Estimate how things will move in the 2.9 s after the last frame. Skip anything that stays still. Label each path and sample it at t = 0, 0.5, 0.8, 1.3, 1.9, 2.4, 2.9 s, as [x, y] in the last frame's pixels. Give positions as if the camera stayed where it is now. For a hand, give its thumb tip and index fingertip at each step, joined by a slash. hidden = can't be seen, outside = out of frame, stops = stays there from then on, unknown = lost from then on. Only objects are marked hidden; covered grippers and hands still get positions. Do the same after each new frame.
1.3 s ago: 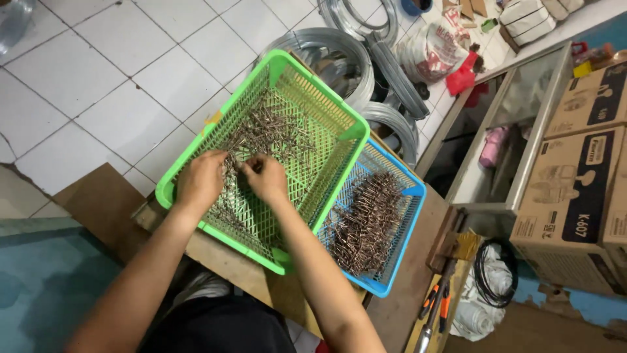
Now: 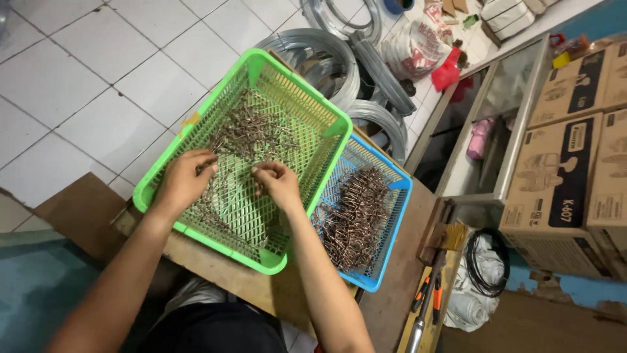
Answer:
short copper wire piece: hidden [322, 192] [369, 217] [402, 240] [434, 238] [431, 242] [437, 245]
long metal lever of the bending tool: [424, 307] [424, 307] [424, 307] [424, 307] [417, 319] [453, 332] [440, 328]
left hand: [216, 167]/[216, 158] [308, 196]/[317, 187] [360, 216]/[367, 214] [397, 239]/[401, 239] [424, 236]/[427, 235] [424, 240]/[426, 238] [432, 242]/[435, 240]
right hand: [253, 172]/[256, 168] [338, 187]/[334, 188] [373, 217]/[377, 207] [409, 241]/[402, 241] [418, 317]/[421, 323] [453, 327]/[456, 333] [438, 325]/[444, 334]

